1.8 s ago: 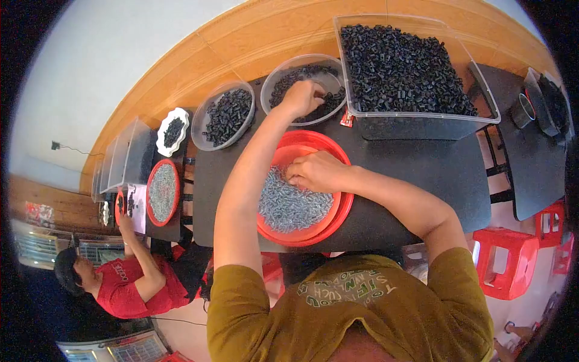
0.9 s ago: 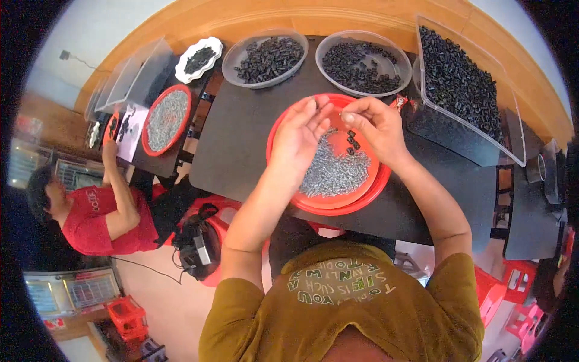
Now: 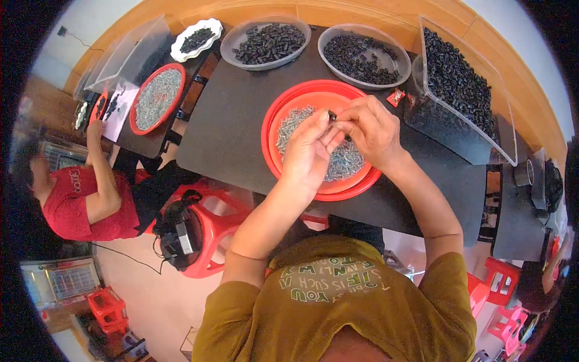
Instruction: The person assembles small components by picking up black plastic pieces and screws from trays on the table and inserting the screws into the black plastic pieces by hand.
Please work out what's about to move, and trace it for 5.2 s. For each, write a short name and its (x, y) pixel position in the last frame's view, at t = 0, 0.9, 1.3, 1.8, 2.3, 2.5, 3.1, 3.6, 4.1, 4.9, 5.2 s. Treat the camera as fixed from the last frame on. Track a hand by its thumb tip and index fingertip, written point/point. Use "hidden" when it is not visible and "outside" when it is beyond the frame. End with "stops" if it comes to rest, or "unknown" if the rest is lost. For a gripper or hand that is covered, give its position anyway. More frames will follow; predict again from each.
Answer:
small black plastic shell: (332, 116) (324, 129) (305, 128) (303, 135) (309, 119) (314, 110) (317, 110) (322, 117) (325, 122) (325, 131) (326, 130)
small silver screw: (332, 122) (325, 134) hidden hidden hidden hidden hidden hidden hidden hidden hidden
small black plastic insert: hidden hidden hidden hidden (349, 71) (347, 91) (333, 115) (328, 125) (330, 127) (330, 137) (331, 136)
left hand: (319, 115)/(326, 111) (314, 131)/(318, 124) (296, 133)/(299, 123) (293, 140)/(298, 131) (301, 123)/(306, 116) (306, 113)/(311, 106) (308, 113)/(311, 104) (311, 123)/(316, 110) (313, 127)/(318, 113) (311, 133)/(316, 121) (315, 134)/(317, 120)
right hand: (343, 123)/(347, 117) (331, 138)/(338, 130) (358, 67)/(357, 64) (355, 69)/(357, 67) (356, 70)/(349, 67) (356, 87)/(346, 85) (344, 111)/(337, 113) (336, 133)/(335, 124) (335, 137)/(336, 130) (334, 147)/(333, 138) (337, 146)/(337, 138)

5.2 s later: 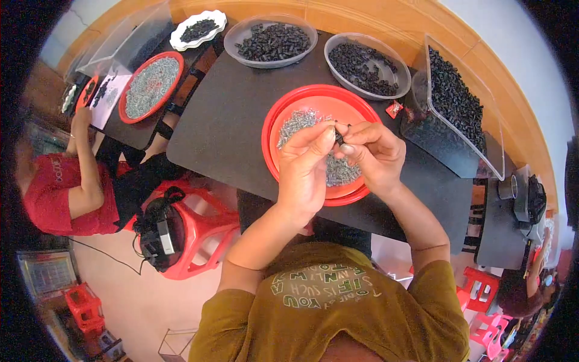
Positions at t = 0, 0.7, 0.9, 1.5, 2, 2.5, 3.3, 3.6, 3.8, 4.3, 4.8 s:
small black plastic shell: (337, 135) (341, 135) (341, 132) (338, 135) (333, 132) (335, 110) (328, 120) (326, 116) (332, 118) (338, 122) (338, 129)
small black plastic insert: (341, 141) (342, 139) (343, 139) (339, 142) (338, 136) (328, 143) (348, 122) (344, 123) (344, 129) (342, 129) (340, 135)
left hand: (327, 138)/(331, 124) (329, 139)/(331, 124) (329, 137)/(333, 121) (326, 134)/(331, 123) (323, 130)/(328, 123) (324, 107)/(334, 105) (318, 118)/(326, 114) (314, 116)/(322, 111) (320, 119)/(326, 110) (326, 123)/(334, 114) (327, 131)/(329, 120)
right hand: (346, 151)/(347, 144) (345, 152)/(344, 141) (349, 149)/(350, 134) (343, 148)/(347, 141) (349, 144)/(348, 132) (348, 124)/(347, 114) (352, 130)/(344, 114) (350, 129)/(347, 120) (347, 137)/(349, 124) (346, 135)/(348, 128) (343, 142)/(347, 138)

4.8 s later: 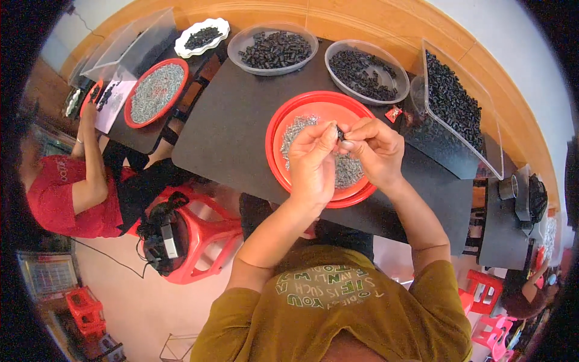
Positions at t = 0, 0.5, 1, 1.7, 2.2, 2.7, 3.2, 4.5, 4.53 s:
small black plastic insert: (342, 138) (341, 142) (334, 141) (330, 143) hidden hidden hidden hidden hidden
left hand: (329, 134)/(331, 123) (332, 136)/(334, 128) (325, 136)/(329, 126) (325, 135)/(329, 126) (299, 48)/(284, 39) (332, 135)/(334, 128) (339, 130)/(339, 117) (317, 122)/(320, 115) (318, 123)/(322, 116)
right hand: (345, 145)/(349, 140) (347, 148)/(348, 128) (336, 148)/(334, 122) (340, 149)/(337, 127) (363, 129)/(357, 125) (351, 137)/(351, 132) (340, 122)/(341, 117) (342, 133)/(340, 128) (344, 131)/(343, 126)

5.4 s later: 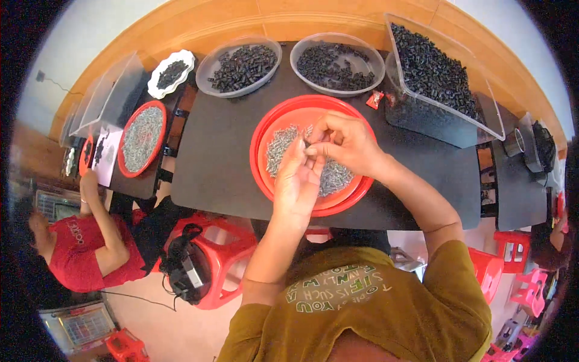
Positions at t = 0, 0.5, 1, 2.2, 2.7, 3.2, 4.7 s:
small black plastic shell: (306, 144) (291, 148) (289, 142) (303, 149) (305, 148) (304, 152) hidden
small black plastic insert: hidden hidden (311, 81) (310, 153) (311, 153) (306, 158) hidden
left hand: (297, 144)/(302, 136) (283, 151)/(285, 143) (280, 147)/(285, 138) (292, 158)/(292, 140) (296, 154)/(294, 141) (294, 154)/(299, 146) (296, 164)/(299, 157)
right hand: (314, 150)/(316, 142) (334, 79)/(336, 78) (317, 83)/(313, 78) (315, 162)/(318, 153) (314, 162)/(318, 153) (311, 160)/(298, 134) (338, 71)/(340, 72)

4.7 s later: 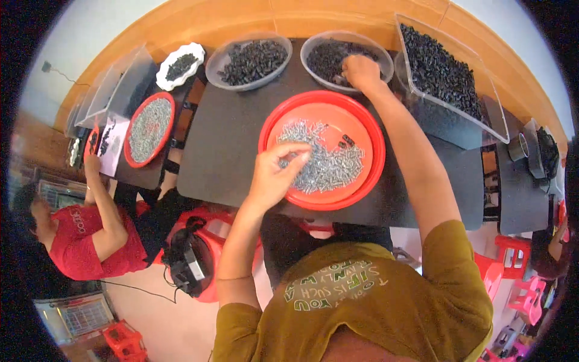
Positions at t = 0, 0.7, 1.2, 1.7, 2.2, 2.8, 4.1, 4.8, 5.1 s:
small black plastic shell: hidden (324, 111) (306, 132) hidden hidden (322, 131) (320, 145) (307, 152) (305, 155)
small silver screw: hidden hidden hidden hidden (332, 137) (333, 125) (321, 149) hidden hidden
left hand: (305, 157)/(308, 151) (313, 136)/(311, 125) (297, 133)/(300, 125) (288, 146)/(289, 137) (326, 143)/(325, 131) (317, 135)/(322, 125) (314, 148)/(320, 138) (295, 158)/(303, 144) (295, 159)/(301, 145)
right hand: (348, 70)/(350, 71) (326, 118)/(327, 107) (320, 136)/(319, 123) (340, 149)/(336, 145) (337, 134)/(335, 140) (344, 123)/(342, 124) (328, 152)/(333, 144) (345, 78)/(346, 78) (345, 80)/(347, 78)

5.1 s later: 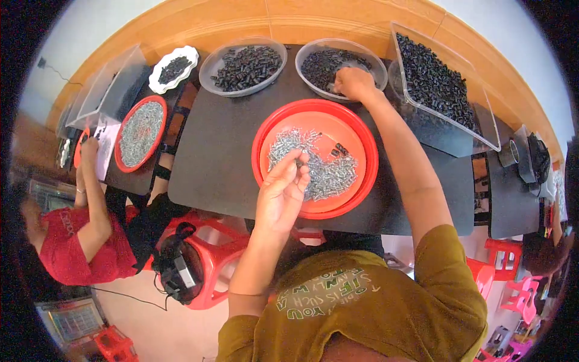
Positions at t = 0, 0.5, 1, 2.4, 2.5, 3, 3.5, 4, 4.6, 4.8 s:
small black plastic shell: (299, 163) (311, 150) (327, 148) (339, 152) (334, 149) (307, 120) hidden hidden hidden hidden
small black plastic insert: hidden (330, 131) (336, 153) (341, 154) (335, 152) (309, 125) hidden hidden hidden hidden
left hand: (290, 167)/(296, 152) (301, 152)/(308, 146) (314, 150)/(321, 142) (329, 159)/(326, 148) (325, 155)/(321, 145) (298, 119)/(302, 112) (263, 71)/(259, 66) (292, 133)/(296, 128) (294, 129)/(303, 121) (293, 137)/(295, 125)
right hand: (339, 86)/(341, 84) (335, 126)/(330, 123) (342, 150)/(336, 147) (344, 150)/(343, 150) (338, 148)/(343, 146) (336, 136)/(332, 142) (328, 106)/(328, 107) (339, 84)/(338, 82) (315, 140)/(309, 126) (315, 138)/(311, 122)

